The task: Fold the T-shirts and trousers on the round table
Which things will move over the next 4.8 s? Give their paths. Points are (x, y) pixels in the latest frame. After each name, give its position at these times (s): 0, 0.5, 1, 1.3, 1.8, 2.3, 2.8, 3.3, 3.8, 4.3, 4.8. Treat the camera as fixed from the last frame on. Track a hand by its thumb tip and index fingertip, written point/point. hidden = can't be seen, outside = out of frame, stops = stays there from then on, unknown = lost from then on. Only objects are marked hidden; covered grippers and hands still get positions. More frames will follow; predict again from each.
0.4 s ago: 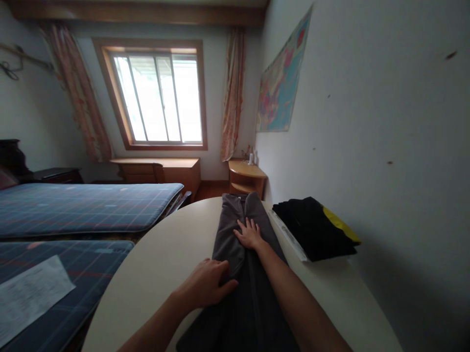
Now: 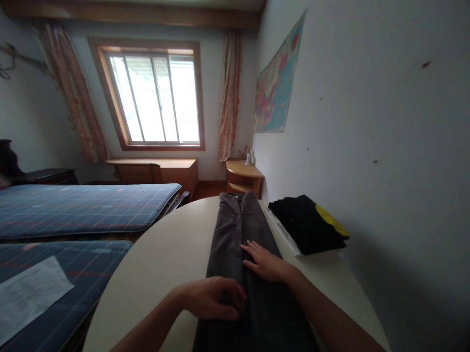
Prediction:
left hand: (236, 322)/(245, 303) (236, 321)/(249, 322) (245, 318)/(256, 319) (242, 316)/(256, 314) (249, 307)/(262, 303) (258, 310)/(266, 307) (253, 303)/(263, 300) (263, 344)/(279, 349) (241, 327)/(254, 326) outside/(273, 339) outside/(286, 345)
right hand: (243, 263)/(240, 246) (253, 278)/(246, 277) (258, 276)/(249, 273) (258, 274)/(250, 268) (270, 272)/(265, 268) (268, 269)/(269, 273) outside/(297, 334) outside (252, 269)/(254, 274) (245, 257)/(243, 247) (252, 258)/(240, 243)

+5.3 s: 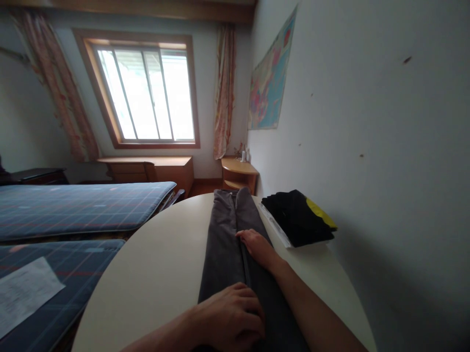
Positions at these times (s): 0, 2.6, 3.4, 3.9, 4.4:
dark gray trousers: (239, 255) (223, 258) (227, 258) stops
left hand: (258, 340)/(261, 342) (204, 244)/(205, 233) stops
right hand: (244, 241)/(235, 238) (208, 212)/(207, 206) (226, 207)/(227, 204) (238, 207)/(241, 204) (239, 205)/(243, 206)

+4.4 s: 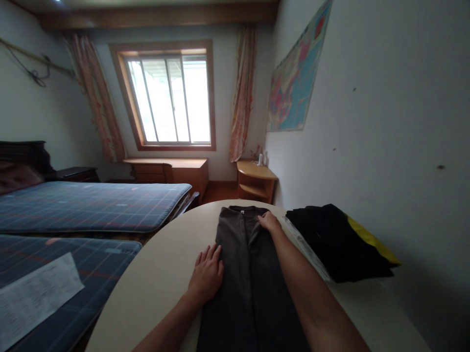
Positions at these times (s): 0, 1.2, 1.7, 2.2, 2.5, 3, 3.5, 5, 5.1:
dark gray trousers: (246, 279) (247, 280) (247, 272) (249, 279) (251, 281) (246, 271) (244, 269) (253, 278) (252, 276)
left hand: (219, 262)/(221, 248) (219, 262)/(220, 248) (275, 337)/(290, 311) outside outside outside/(294, 310) (284, 342)/(291, 308) (246, 243)/(241, 229) (245, 242)/(242, 233)
right hand: (259, 216)/(262, 218) (252, 225)/(254, 209) (264, 232)/(273, 238) (272, 237)/(275, 234) (268, 240)/(266, 230) (251, 230)/(257, 221) (249, 216)/(257, 212) (250, 244)/(252, 231) (251, 245)/(253, 233)

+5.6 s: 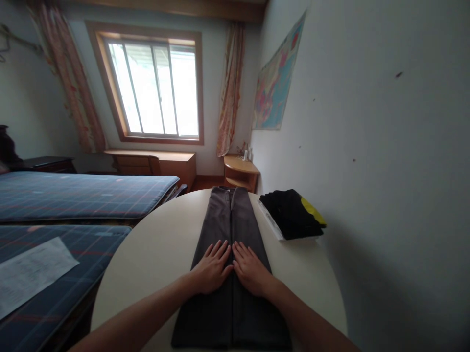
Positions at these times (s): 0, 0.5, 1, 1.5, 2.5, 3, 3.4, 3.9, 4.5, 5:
dark gray trousers: (231, 241) (231, 247) (231, 246) (231, 245) (230, 253) (231, 238) (230, 233) (229, 236) (228, 279) (229, 277)
left hand: (233, 268)/(233, 248) outside/(216, 334) (183, 324)/(205, 321) (181, 306)/(196, 300) (179, 309)/(188, 307) (204, 210)/(205, 213) (205, 232)/(204, 218) (205, 267)/(207, 266) (201, 315)/(208, 314) (206, 278)/(209, 267)
right hand: (233, 262)/(231, 247) outside/(237, 312) (253, 322)/(238, 314) (259, 333)/(242, 324) (275, 321)/(270, 314) (265, 219)/(264, 219) (253, 233)/(253, 220) (258, 271)/(251, 270) (253, 343)/(251, 336) (248, 281)/(250, 272)

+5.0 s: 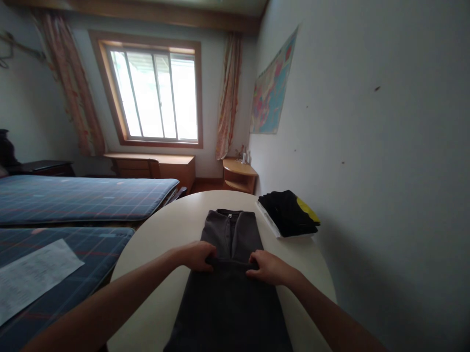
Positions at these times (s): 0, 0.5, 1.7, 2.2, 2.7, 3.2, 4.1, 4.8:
dark gray trousers: (231, 272) (232, 262) (231, 250) (231, 244) (231, 252) (229, 261) (228, 262) (231, 267)
left hand: (209, 272)/(212, 263) (215, 230)/(218, 227) (217, 214)/(219, 212) (216, 202)/(218, 199) (206, 224)/(209, 219) (198, 277)/(208, 272) (224, 258)/(222, 239) (212, 226)/(211, 235)
right hand: (248, 275)/(250, 267) (253, 233)/(252, 235) (242, 215)/(243, 211) (246, 205)/(246, 203) (251, 230)/(251, 223) (258, 281)/(250, 273) (229, 269)/(230, 243) (225, 248)/(230, 246)

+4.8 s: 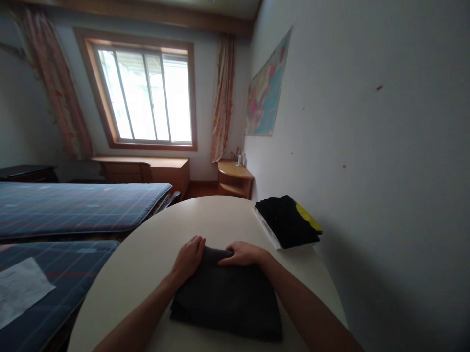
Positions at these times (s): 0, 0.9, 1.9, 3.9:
dark gray trousers: (226, 291) (279, 199) (295, 211) (300, 210)
left hand: (204, 239)/(203, 250) (206, 246)/(206, 242) (213, 258)/(214, 243) unknown
right hand: (218, 266)/(225, 262) (276, 178)/(282, 176) (271, 205)/(272, 202) (233, 263)/(235, 247)

